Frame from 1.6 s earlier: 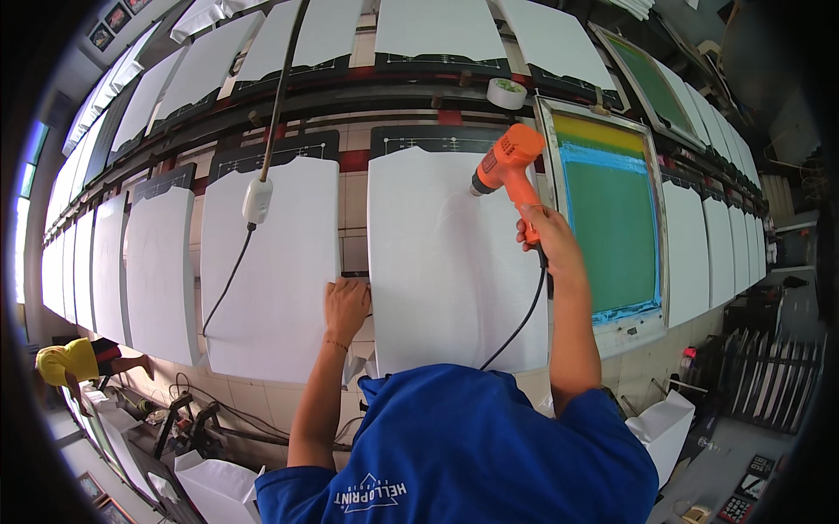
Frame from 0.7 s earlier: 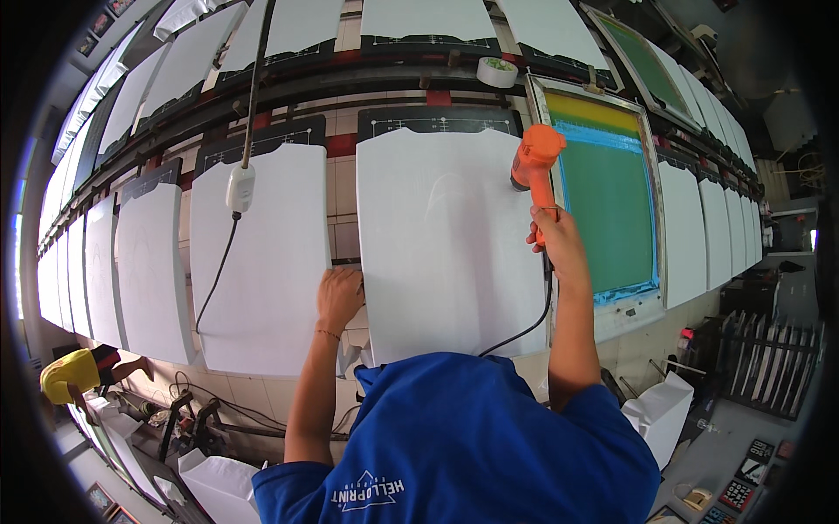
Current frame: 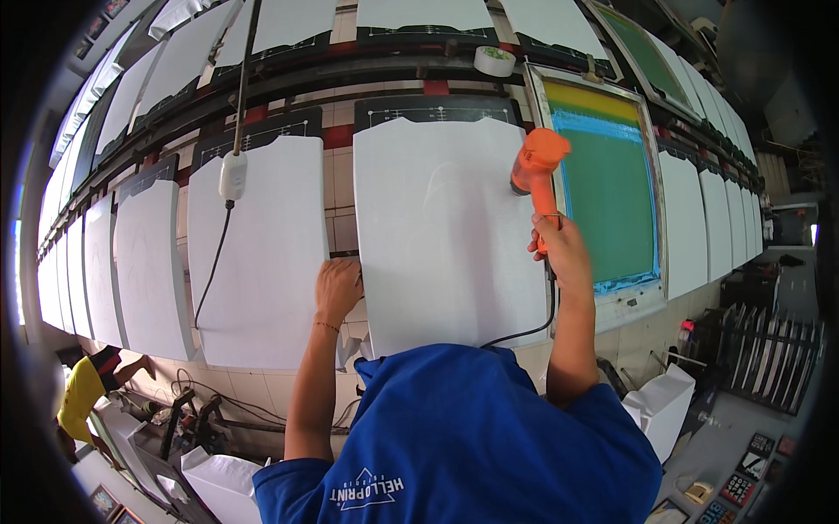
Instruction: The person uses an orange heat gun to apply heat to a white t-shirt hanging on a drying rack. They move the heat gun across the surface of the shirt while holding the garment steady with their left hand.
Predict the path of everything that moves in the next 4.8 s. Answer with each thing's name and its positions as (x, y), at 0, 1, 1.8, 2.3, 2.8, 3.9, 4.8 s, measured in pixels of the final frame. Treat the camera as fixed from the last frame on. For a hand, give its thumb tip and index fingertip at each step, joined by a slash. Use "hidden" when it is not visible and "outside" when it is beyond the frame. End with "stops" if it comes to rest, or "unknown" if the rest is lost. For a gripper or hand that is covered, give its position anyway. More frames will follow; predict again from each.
orange heat gun: (541, 164) (548, 207) (408, 210) (398, 232) (468, 214) (525, 224) (531, 242)
left hand: (359, 274)/(356, 277) (358, 274)/(356, 277) (346, 263)/(347, 253) (344, 262)/(345, 253) (349, 262)/(349, 257) outside/(462, 521) outside
right hand: (536, 216)/(534, 224) (554, 259)/(551, 264) (440, 268)/(442, 273) (440, 290)/(441, 292) (496, 274)/(495, 278) (526, 281)/(521, 287) (531, 298)/(524, 301)

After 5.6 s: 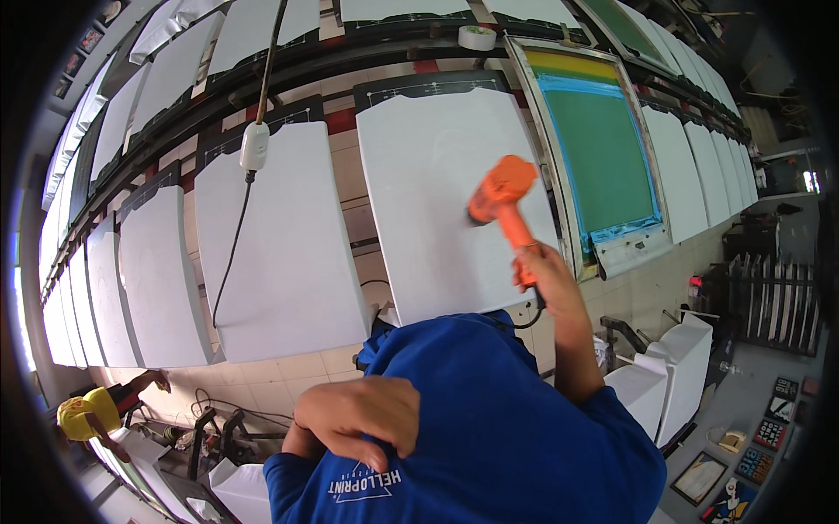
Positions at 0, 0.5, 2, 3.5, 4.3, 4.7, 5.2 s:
orange heat gun: (503, 191) (467, 203) (570, 216) (466, 235) (504, 239) (519, 240) (538, 214)
white power socket with black cord: (254, 147) (254, 147) (267, 210) (249, 213) (253, 218) (246, 210) (254, 215)
left hand: (382, 462)/(396, 442) (241, 244)/(231, 232) (252, 337)/(240, 344) stops
right hand: (521, 249)/(515, 254) (489, 265)/(483, 269) (576, 264)/(568, 267) (503, 291)/(502, 293) (542, 287)/(537, 289) (553, 285)/(550, 290) (559, 272)/(554, 275)

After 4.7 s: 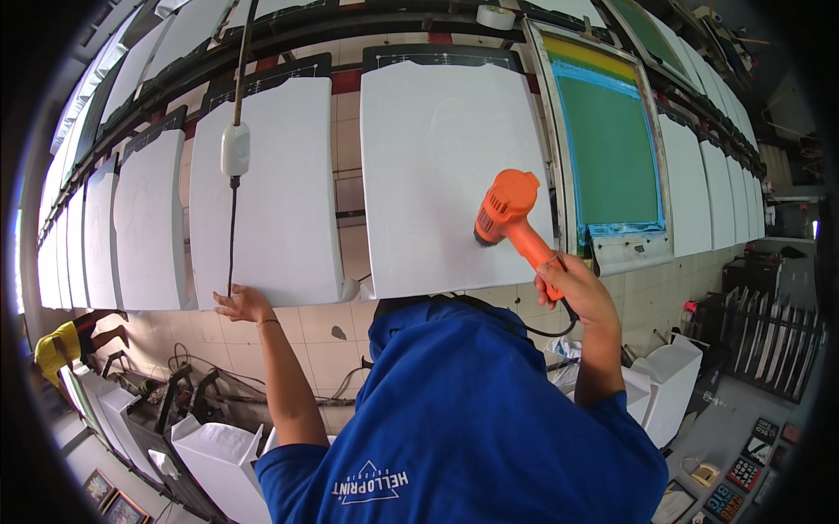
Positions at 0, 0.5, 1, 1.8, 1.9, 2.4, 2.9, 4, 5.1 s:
orange heat gun: (507, 208) (532, 184) (542, 193) (557, 205) (558, 198) (559, 154) (466, 184) (188, 104) (181, 136)
white power socket with black cord: (235, 149) (241, 156) (225, 157) (227, 161) (228, 164) (248, 154) (227, 191) (132, 245) (151, 244)
left hand: (229, 285)/(214, 292) (229, 285)/(214, 292) (228, 284)/(214, 292) (230, 283)/(216, 291) (229, 284)/(215, 292) (233, 285)/(221, 290) (193, 305)/(182, 300) (142, 309)/(137, 313) (139, 304)/(144, 313)
right hand: (540, 262)/(536, 268) (548, 249)/(543, 254) (558, 257)/(553, 262) (569, 263)/(562, 268) (566, 256)/(559, 262) (560, 207)/(554, 215) (485, 249)/(480, 251) (190, 136)/(205, 142) (183, 169)/(199, 172)

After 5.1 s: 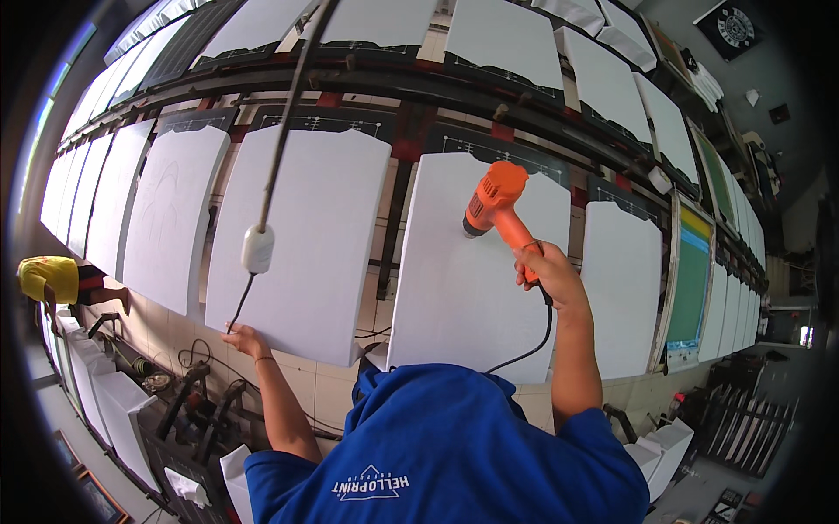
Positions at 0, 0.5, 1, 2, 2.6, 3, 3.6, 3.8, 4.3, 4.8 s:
orange heat gun: (497, 199) (474, 173) (501, 166) (493, 220) (534, 180) (537, 185) (553, 208) (559, 230) (560, 187) (578, 197)
white power socket with black cord: (258, 249) (242, 245) (239, 242) (241, 238) (235, 240) (245, 240) (239, 238) (228, 247) (228, 240) (232, 239)
right hand: (515, 251)/(514, 256) (492, 229)/(494, 235) (506, 215)/(506, 226) (513, 274)/(512, 279) (537, 231)/(534, 237) (540, 237)/(537, 244) (558, 262)/(557, 269) (567, 281)/(564, 288) (561, 235)/(554, 241) (573, 240)/(566, 247)

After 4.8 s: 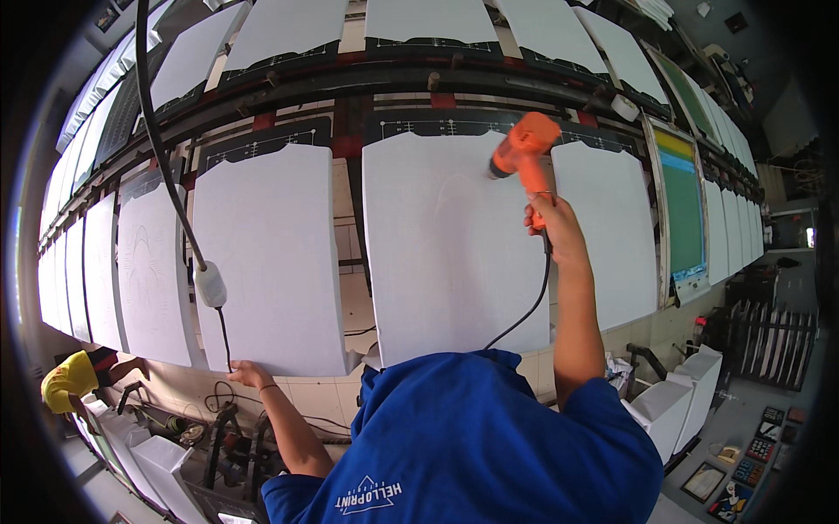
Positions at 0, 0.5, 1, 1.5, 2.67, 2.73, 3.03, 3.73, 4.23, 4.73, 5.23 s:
orange heat gun: (527, 147) (536, 162) (527, 176) (535, 196) (409, 234) (413, 232) (532, 224) (411, 246) (565, 241) (415, 259) (568, 251)
white power socket with black cord: (210, 284) (206, 292) (180, 245) (209, 209) (225, 222) stops
left hand: (229, 362)/(228, 371) (217, 368)/(218, 372) (188, 352)/(187, 351) (189, 327)/(187, 326) (204, 373)/(231, 374) (217, 356)/(235, 358) (240, 362)/(232, 372) (240, 358)/(249, 364) stops
right hand: (533, 194)/(528, 203) (543, 208)/(538, 217) (546, 223)/(540, 232) (551, 246)/(546, 256) (442, 291)/(442, 295) (443, 291)/(443, 295) (541, 279)/(537, 283) (441, 307)/(438, 310) (563, 291)/(557, 293) (445, 323)/(442, 323) (565, 301)/(559, 302)

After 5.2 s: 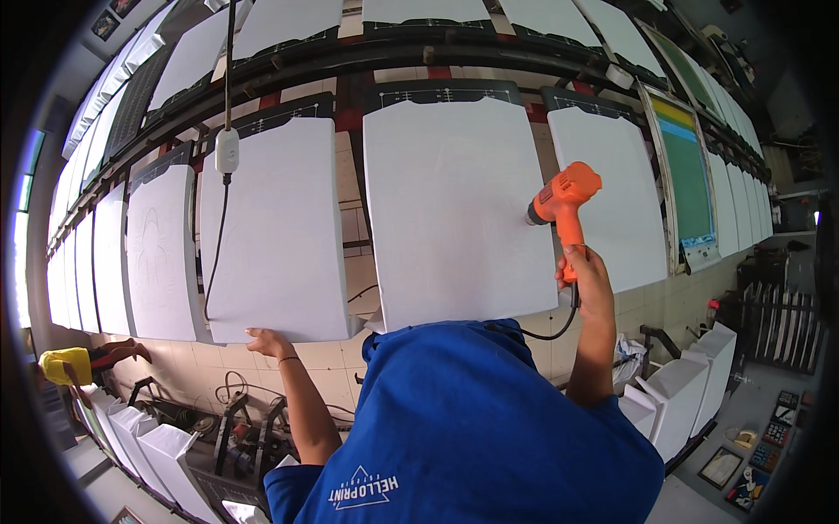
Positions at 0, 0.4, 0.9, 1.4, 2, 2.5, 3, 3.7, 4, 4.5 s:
orange heat gun: (566, 196) (453, 202) (526, 204) (490, 207) (525, 217) (511, 227) (480, 230) (441, 242) (489, 238) (527, 241)
left hand: (246, 329)/(255, 338) (246, 328)/(253, 337) (246, 328)/(256, 336) (246, 328)/(256, 336) (246, 329)/(255, 338) (249, 322)/(258, 331) (236, 326)/(247, 326) (232, 327)/(244, 312) stops
right hand: (568, 246)/(562, 251) (478, 267)/(473, 271) (541, 264)/(537, 268) (510, 267)/(505, 271) (539, 275)/(533, 277) (516, 288)/(515, 291) (495, 291)/(492, 283) (459, 304)/(454, 297) (500, 296)/(496, 288) (527, 295)/(522, 289)

